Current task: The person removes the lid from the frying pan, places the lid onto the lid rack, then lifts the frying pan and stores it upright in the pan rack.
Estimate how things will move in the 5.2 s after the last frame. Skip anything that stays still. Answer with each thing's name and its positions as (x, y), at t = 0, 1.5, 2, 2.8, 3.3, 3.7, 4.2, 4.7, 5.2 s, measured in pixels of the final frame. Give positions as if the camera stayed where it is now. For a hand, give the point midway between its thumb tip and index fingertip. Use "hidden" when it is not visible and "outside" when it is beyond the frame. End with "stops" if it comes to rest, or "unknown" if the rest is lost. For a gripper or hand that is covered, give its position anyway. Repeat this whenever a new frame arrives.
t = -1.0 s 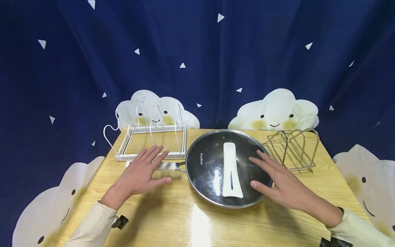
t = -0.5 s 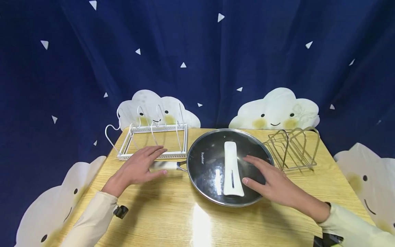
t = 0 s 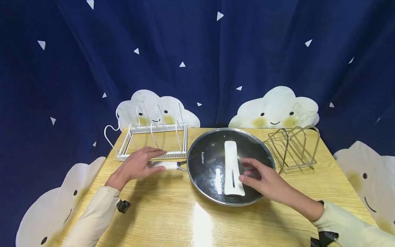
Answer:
glass lid with white handle: (231, 166) (230, 165) (231, 165) (231, 165) (231, 162) (236, 157) (251, 143) (268, 134) (286, 125)
left hand: (167, 161) (166, 165) (166, 165) (165, 165) (165, 163) (169, 158) (179, 154) (197, 150) (212, 144)
right hand: (241, 168) (225, 171) (224, 172) (226, 171) (228, 169) (232, 169) (244, 162) (257, 156) (273, 152)

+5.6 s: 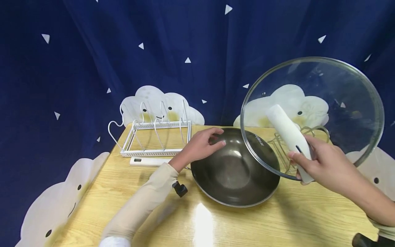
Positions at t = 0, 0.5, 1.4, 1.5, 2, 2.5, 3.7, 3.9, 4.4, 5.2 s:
glass lid with white handle: (310, 119) (325, 114) (351, 102) (353, 101) (364, 105) (367, 111) (345, 118) (339, 119) (332, 120) (323, 121)
left hand: (226, 137) (237, 133) (265, 128) (268, 127) (282, 127) (289, 129) stops
right hand: (291, 150) (304, 141) (334, 133) (337, 133) (352, 136) (354, 140) (328, 145) (323, 145) (319, 143) (313, 144)

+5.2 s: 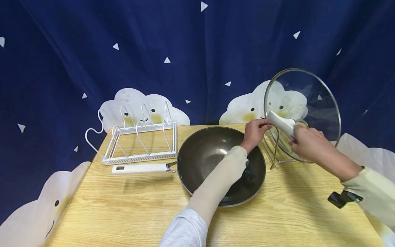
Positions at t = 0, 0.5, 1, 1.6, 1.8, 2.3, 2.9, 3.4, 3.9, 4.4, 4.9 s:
glass lid with white handle: (302, 115) (302, 116) (300, 117) (295, 120) (293, 120) stops
left hand: (273, 124) (274, 123) (273, 123) (270, 126) (270, 127) (268, 128) (268, 128) (263, 127) (249, 130) (220, 139) (181, 150)
right hand: (294, 139) (294, 139) (293, 141) (288, 140) (286, 139) (285, 139) (287, 139) (292, 143) (274, 153) (264, 164) (265, 169)

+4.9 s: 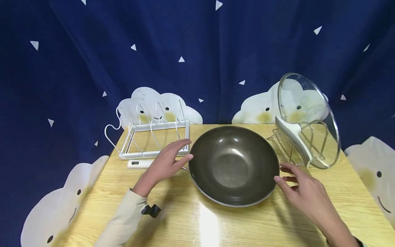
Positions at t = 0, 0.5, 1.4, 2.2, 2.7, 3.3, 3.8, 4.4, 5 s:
dark frying pan with white handle: (233, 166) (233, 166) (233, 166) (233, 164) (231, 160) (230, 156) (229, 153) (227, 150) (226, 148)
left hand: (193, 148) (165, 156) (156, 164) (156, 167) (157, 171) (159, 173) (161, 177) (164, 180) (166, 183)
right hand: (278, 170) (281, 169) (278, 172) (278, 166) (275, 159) (272, 149) (270, 143) (267, 136) (265, 132)

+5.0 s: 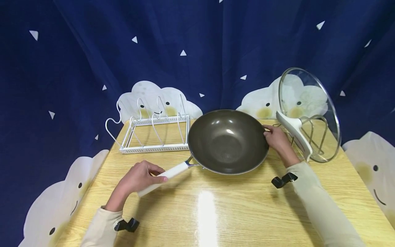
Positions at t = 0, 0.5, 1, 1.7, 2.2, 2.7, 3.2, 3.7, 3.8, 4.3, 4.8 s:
left hand: (168, 177) (171, 180) (175, 184) (182, 190) (186, 195) (192, 198) (202, 203) (211, 208) (213, 208) (225, 210) (230, 209)
right hand: (266, 127) (264, 125) (261, 123) (258, 119) (256, 117) (254, 116) (250, 114) (248, 113) (247, 113) (244, 111) (243, 111)

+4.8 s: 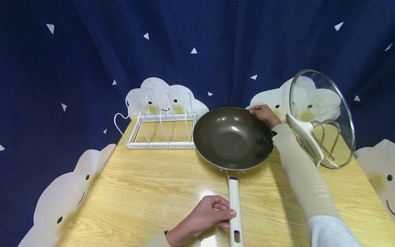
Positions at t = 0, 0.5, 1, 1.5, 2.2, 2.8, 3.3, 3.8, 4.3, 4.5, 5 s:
left hand: (235, 211) (236, 212) (240, 221) (242, 226) (243, 228) (244, 228) (242, 222) (242, 224) (242, 224) (241, 223) (243, 220)
right hand: (251, 111) (254, 105) (245, 120) (243, 158) (240, 185) (228, 177) (226, 176) stops

